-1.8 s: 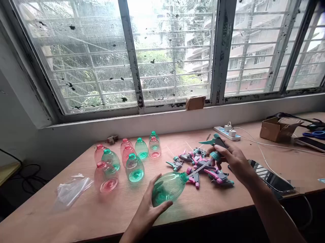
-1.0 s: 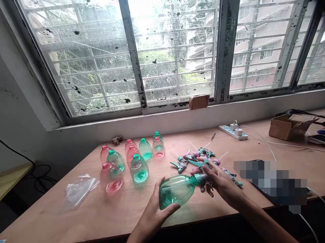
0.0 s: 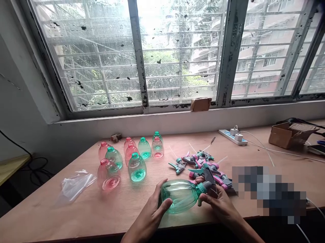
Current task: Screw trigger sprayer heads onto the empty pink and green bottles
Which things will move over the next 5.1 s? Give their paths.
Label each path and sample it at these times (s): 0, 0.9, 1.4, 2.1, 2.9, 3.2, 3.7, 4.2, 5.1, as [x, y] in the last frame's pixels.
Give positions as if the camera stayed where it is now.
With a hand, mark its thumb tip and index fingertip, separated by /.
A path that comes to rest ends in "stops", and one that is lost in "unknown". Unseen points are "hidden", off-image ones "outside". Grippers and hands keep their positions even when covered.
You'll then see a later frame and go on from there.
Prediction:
left hand: [170, 197]/[168, 180] [179, 216]/[168, 180] [174, 206]/[169, 183] [182, 232]/[169, 181] [179, 226]/[168, 180] [168, 192]/[164, 178] [165, 193]/[165, 179] [167, 196]/[166, 179] [167, 193]/[172, 189]
right hand: [201, 195]/[197, 186] [200, 193]/[197, 187] [200, 191]/[196, 186] [200, 191]/[199, 191] [201, 191]/[197, 184] [199, 190]/[199, 192] [200, 190]/[200, 195] [200, 189]/[200, 191] [201, 191]/[200, 192]

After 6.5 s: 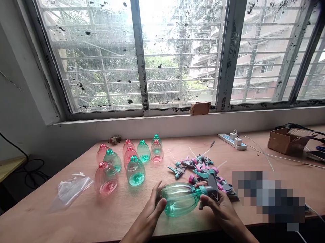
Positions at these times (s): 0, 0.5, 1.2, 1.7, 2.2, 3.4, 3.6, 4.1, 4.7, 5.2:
green plastic bottle: [180, 199] [182, 201] [181, 203] [181, 203] [181, 202] [182, 204] [182, 206] [181, 202] [177, 193] [180, 148]
teal and grey trigger sprayer: [212, 185] [213, 184] [211, 185] [212, 185] [211, 184] [211, 185] [212, 185] [208, 182] [200, 166] [181, 132]
left hand: [165, 198]/[163, 181] [170, 205]/[165, 182] [180, 240]/[168, 185] [178, 227]/[165, 182] [172, 210]/[168, 185] [174, 220]/[167, 186] [176, 222]/[171, 190] [178, 229]/[169, 190] [179, 231]/[168, 186] [174, 217]/[174, 191]
right hand: [200, 195]/[198, 193] [201, 195]/[199, 191] [201, 196]/[198, 191] [201, 196]/[198, 190] [201, 196]/[199, 194] [202, 196]/[197, 189] [202, 196]/[197, 190] [200, 189]/[202, 196] [189, 197]/[189, 178] [179, 146]/[180, 142]

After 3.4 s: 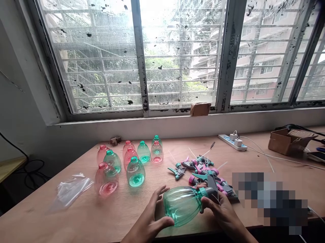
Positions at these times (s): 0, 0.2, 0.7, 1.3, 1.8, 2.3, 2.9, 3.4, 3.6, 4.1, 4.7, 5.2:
green plastic bottle: [182, 205] [182, 207] [182, 203] [177, 194] [180, 149] stops
teal and grey trigger sprayer: [211, 186] [212, 186] [208, 183] [199, 167] [181, 133] stops
green plastic bottle: [136, 173] [136, 173] [136, 173] [136, 173] [136, 173] [140, 171] [158, 186] [158, 185] [159, 185] [157, 184] [174, 201] [178, 203]
teal and grey trigger sprayer: hidden hidden hidden hidden hidden [225, 190] [225, 190] [212, 185] [212, 184] [224, 185] [212, 194] [210, 200]
left hand: [174, 221]/[167, 187] [176, 223]/[171, 191] [178, 231]/[170, 191] [179, 233]/[168, 187] [174, 219]/[175, 193] [148, 176]/[134, 162] [162, 196]/[153, 177] [162, 197]/[154, 176] [163, 198]/[155, 177] [158, 192]/[149, 177] [170, 217]/[166, 185] [175, 220]/[168, 185]
right hand: [202, 197]/[198, 190] [202, 197]/[197, 191] [200, 191]/[202, 198] [189, 198]/[189, 179] [179, 147]/[180, 142] [181, 172]/[180, 165] [199, 189]/[193, 179] [211, 186]/[206, 171] [210, 186]/[207, 180] [226, 175]/[221, 179] [210, 181]/[202, 184] [201, 202]/[200, 193]

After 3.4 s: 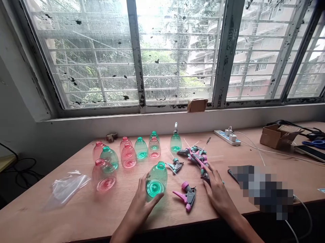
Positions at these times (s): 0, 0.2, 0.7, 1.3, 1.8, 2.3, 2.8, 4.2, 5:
green plastic bottle: [156, 180] [157, 181] [155, 180] [172, 195] [175, 196] [174, 194] [175, 197] stops
teal and grey trigger sprayer: [208, 178] [208, 178] [220, 178] [209, 187] [206, 193] [206, 197] [207, 198] [207, 197] [207, 196]
left hand: [160, 191]/[152, 172] [161, 193]/[153, 172] [156, 187]/[147, 173] [168, 210]/[164, 180] [173, 212]/[166, 180] [172, 212]/[162, 176] [168, 201]/[163, 179] [162, 193]/[161, 178] [173, 215]/[162, 177]
right hand: [207, 179]/[202, 165] [206, 179]/[203, 174] [221, 169]/[217, 173] [206, 175]/[199, 178] [198, 195]/[196, 186] [195, 200]/[196, 191] [195, 200]/[198, 197] [195, 197]/[197, 195] [195, 196]/[197, 195]

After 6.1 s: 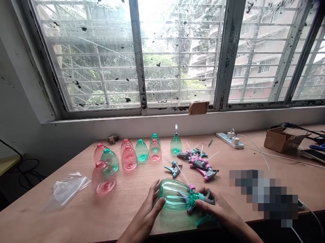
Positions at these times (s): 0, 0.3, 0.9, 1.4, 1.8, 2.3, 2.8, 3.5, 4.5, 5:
green plastic bottle: [176, 195] [177, 196] [177, 199] [176, 199] [176, 200] stops
left hand: [163, 196]/[160, 179] [166, 203]/[163, 182] [172, 219]/[164, 182] [173, 222]/[161, 179] [173, 220]/[163, 181] [169, 215]/[166, 184] [174, 228]/[165, 182] [168, 214]/[163, 183] [170, 220]/[161, 181] [170, 224]/[165, 182]

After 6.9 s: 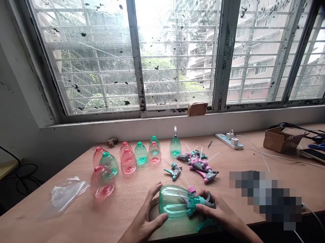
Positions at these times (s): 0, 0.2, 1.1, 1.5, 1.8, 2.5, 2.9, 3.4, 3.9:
green plastic bottle: [176, 201] [176, 203] [175, 204] [175, 210] [176, 207] [178, 205] [176, 203] [178, 207] [176, 203]
left hand: [165, 214]/[162, 186] [160, 202]/[160, 185] [165, 222]/[161, 185] [161, 201]/[167, 193] [161, 215]/[160, 182] [170, 230]/[163, 186] [163, 216]/[161, 184] [165, 226]/[162, 188] [166, 222]/[161, 184]
right hand: [196, 205]/[197, 201] [196, 206]/[197, 202] [197, 213]/[197, 208] [197, 212]/[198, 208] [198, 205]/[198, 207] [199, 199]/[196, 199] [198, 209]/[198, 202] [199, 200]/[197, 205] [202, 209]/[201, 203]

